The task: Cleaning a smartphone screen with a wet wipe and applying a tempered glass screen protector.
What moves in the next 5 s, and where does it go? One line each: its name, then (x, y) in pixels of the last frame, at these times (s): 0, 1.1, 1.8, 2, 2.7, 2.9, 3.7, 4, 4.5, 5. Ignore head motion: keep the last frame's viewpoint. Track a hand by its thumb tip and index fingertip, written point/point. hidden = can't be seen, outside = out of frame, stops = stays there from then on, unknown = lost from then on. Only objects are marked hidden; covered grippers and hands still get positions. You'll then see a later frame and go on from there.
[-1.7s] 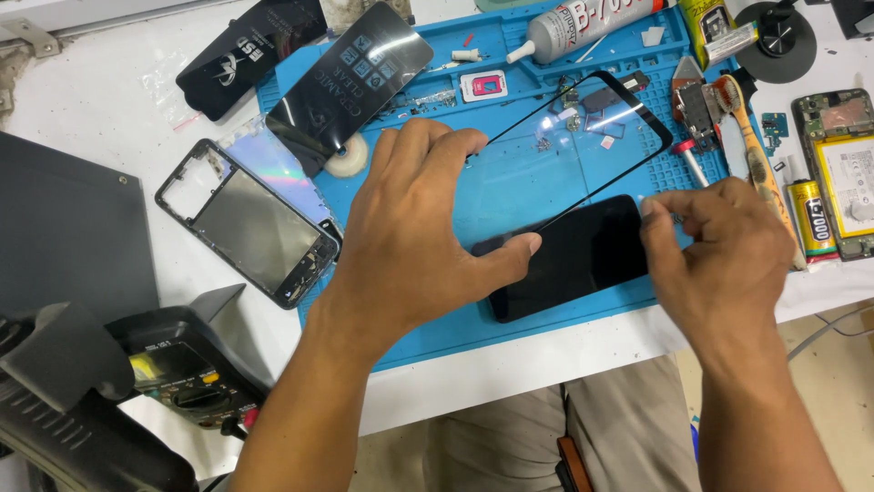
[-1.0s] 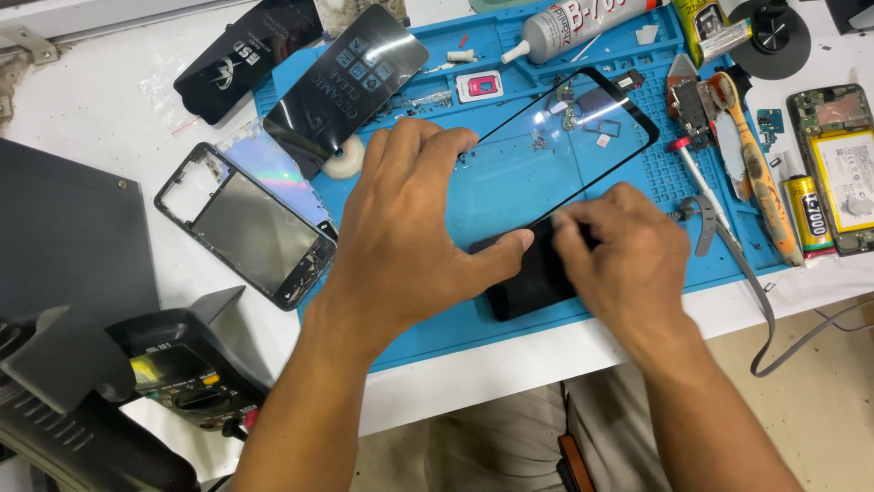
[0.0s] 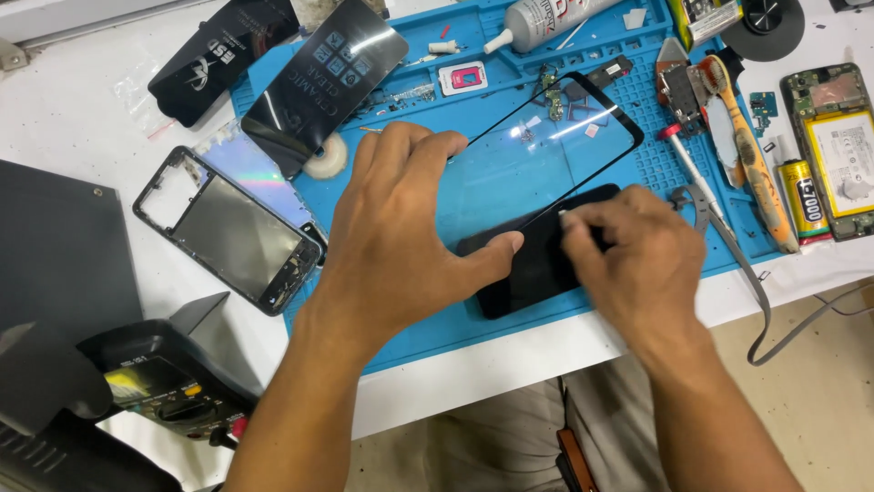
clear glass screen protector with black border: (523, 163) (519, 154) (515, 153) (519, 156) (544, 175) (545, 174) (550, 176) (537, 161) (543, 177) (534, 159)
tiny white wipe: (561, 215) (538, 209) hidden hidden (552, 250) (556, 248) (567, 243) (602, 223) (656, 192) (641, 189)
left hand: (512, 244)/(463, 147) (501, 235)/(457, 144) (498, 233)/(452, 141) (501, 233)/(457, 142) (525, 240)/(489, 154) (522, 238)/(493, 153) (529, 246)/(494, 154) (517, 232)/(483, 143) (526, 247)/(486, 153) (514, 233)/(474, 143)
right hand: (570, 218)/(573, 216) (546, 209)/(549, 212) (503, 257)/(502, 257) (498, 254)/(504, 269) (570, 255)/(562, 256) (503, 264)/(502, 267) (581, 249)/(582, 245) (495, 248)/(505, 263) (665, 196)/(666, 194) (505, 252)/(512, 254)

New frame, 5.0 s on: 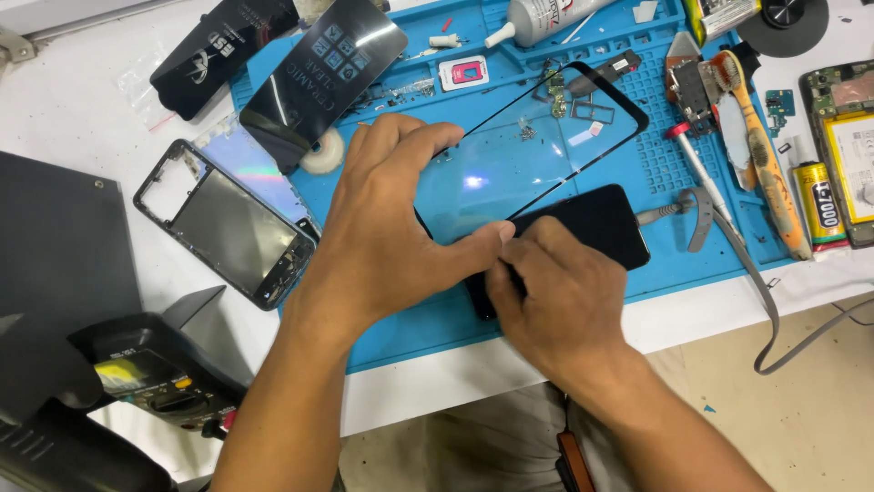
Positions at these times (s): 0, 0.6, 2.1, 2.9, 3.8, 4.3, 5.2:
clear glass screen protector with black border: (524, 156) (525, 160) (533, 167) stops
tiny white wipe: (643, 188) (626, 183) (563, 243) (574, 222) hidden hidden (643, 201)
left hand: (502, 233)/(464, 138) (505, 239)/(464, 139) (510, 240)/(475, 142) stops
right hand: (497, 251)/(504, 253) (633, 185)/(637, 182) (583, 248)/(579, 250) (583, 221)/(586, 221) (481, 285)/(487, 282) (480, 280)/(479, 267) (653, 213)/(654, 208)

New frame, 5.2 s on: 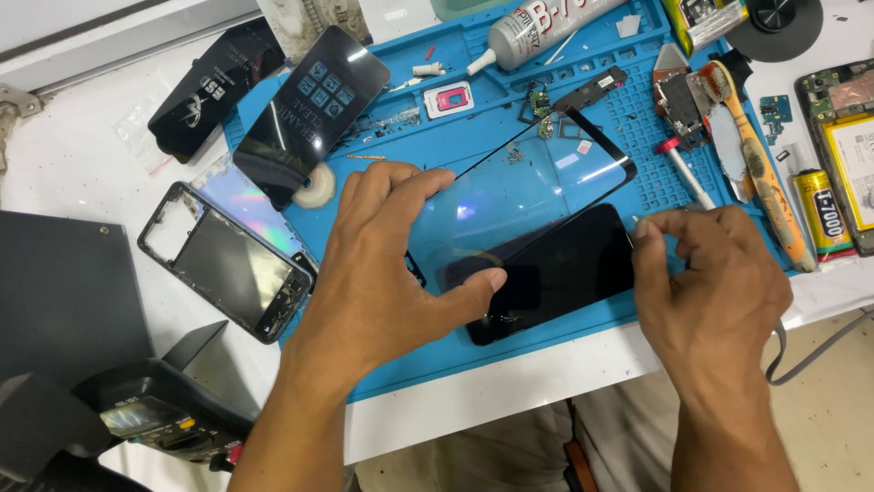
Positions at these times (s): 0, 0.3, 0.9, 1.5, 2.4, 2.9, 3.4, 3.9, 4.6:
clear glass screen protector with black border: (513, 201) (512, 199) (515, 204) (516, 206) (514, 203) (519, 203) (525, 211) stops
tiny white wipe: (635, 220) (526, 278) (586, 254) (636, 234) (614, 249) (602, 258) (622, 250) (641, 243) (519, 301)
left hand: (496, 279)/(455, 179) (493, 275)/(451, 177) (493, 276)/(456, 178) (500, 282)/(459, 182) (494, 276)/(457, 179) (498, 277)/(457, 182) (503, 280)/(470, 185) (508, 285)/(470, 190) (510, 285)/(474, 194)
right hand: (645, 232)/(647, 226) (544, 284)/(543, 279) (494, 280)/(502, 281) (650, 245)/(650, 242) (506, 278)/(513, 286) (618, 267)/(614, 268) (494, 306)/(497, 311) (647, 254)/(649, 254) (534, 298)/(535, 306)

